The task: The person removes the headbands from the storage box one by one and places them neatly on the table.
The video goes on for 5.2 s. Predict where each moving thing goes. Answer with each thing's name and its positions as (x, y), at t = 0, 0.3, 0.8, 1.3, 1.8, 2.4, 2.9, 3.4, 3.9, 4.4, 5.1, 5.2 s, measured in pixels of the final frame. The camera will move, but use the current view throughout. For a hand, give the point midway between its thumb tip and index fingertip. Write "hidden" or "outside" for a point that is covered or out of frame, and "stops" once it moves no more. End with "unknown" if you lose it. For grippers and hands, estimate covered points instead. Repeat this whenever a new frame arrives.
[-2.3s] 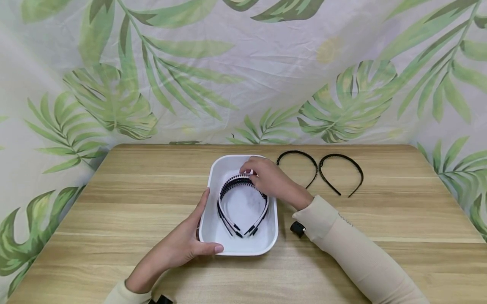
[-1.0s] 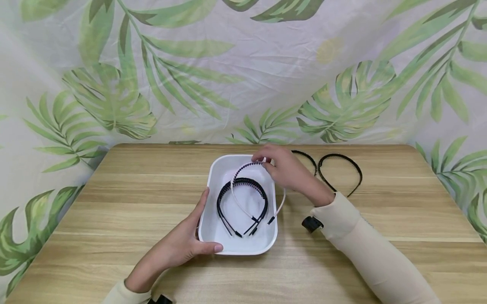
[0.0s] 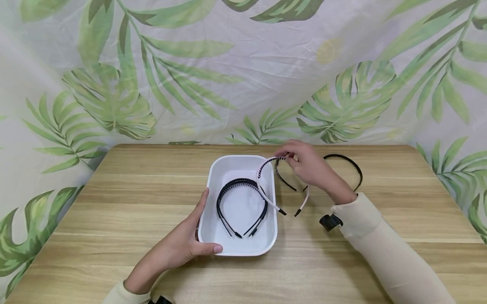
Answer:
pink headband with black teeth: (283, 183) (290, 181) (299, 181) (312, 179) (330, 178) (345, 177) (357, 177) (368, 176) (375, 176) (381, 176) (387, 176) (387, 176)
right hand: (272, 157) (278, 156) (288, 157) (301, 155) (316, 155) (332, 155) (345, 156) (354, 155) (360, 155) (367, 156) (376, 157) (376, 157)

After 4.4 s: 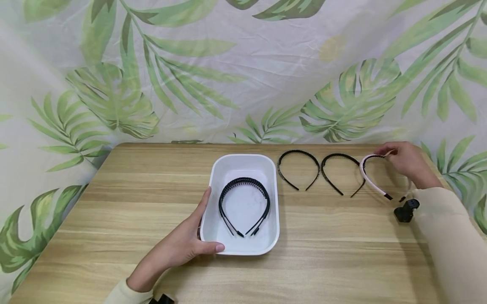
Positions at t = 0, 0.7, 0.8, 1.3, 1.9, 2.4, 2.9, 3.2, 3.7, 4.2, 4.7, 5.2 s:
right hand: (371, 155) (380, 157) (380, 157) (379, 157) (376, 158) (373, 155) (354, 154) (342, 156) (318, 163) (297, 171) (280, 177) (260, 175)

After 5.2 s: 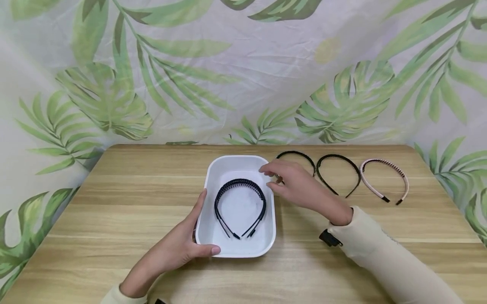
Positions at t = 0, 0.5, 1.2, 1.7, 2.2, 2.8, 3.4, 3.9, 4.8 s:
black toothed headband: (240, 206) (240, 206) (240, 206) (240, 206) (240, 206) (240, 204) (240, 202) (241, 200) (243, 196)
right hand: (256, 177) (244, 178) (236, 176) (232, 178) (232, 179) (232, 177) (231, 175) (231, 174) (235, 170)

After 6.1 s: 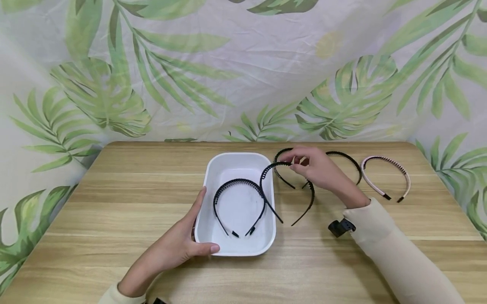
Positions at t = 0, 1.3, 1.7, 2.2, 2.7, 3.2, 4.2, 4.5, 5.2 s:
black toothed headband: (287, 191) (304, 210) (303, 214) stops
right hand: (275, 162) (291, 182) (290, 186) stops

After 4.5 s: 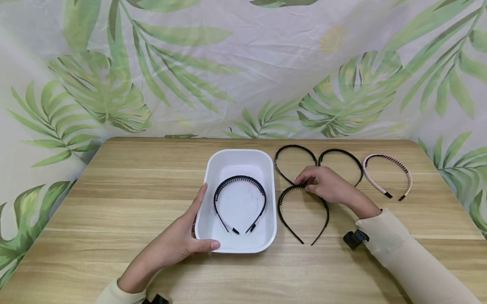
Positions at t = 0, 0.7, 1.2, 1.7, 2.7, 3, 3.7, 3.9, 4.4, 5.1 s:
right hand: (291, 186) (290, 186) (289, 181) (280, 176) (245, 173) (238, 173) (232, 172) stops

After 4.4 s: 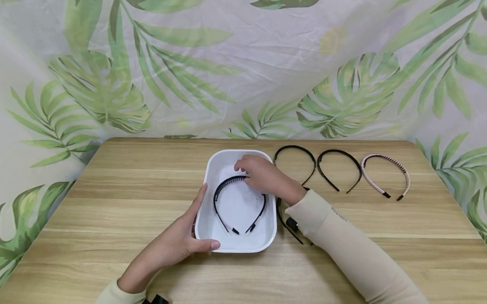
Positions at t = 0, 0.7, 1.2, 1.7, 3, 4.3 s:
black toothed headband: (240, 203) (240, 202) (239, 201) (240, 200) (243, 195) (282, 191)
right hand: (231, 175) (234, 175) (233, 173) (232, 172) (235, 168) (272, 161)

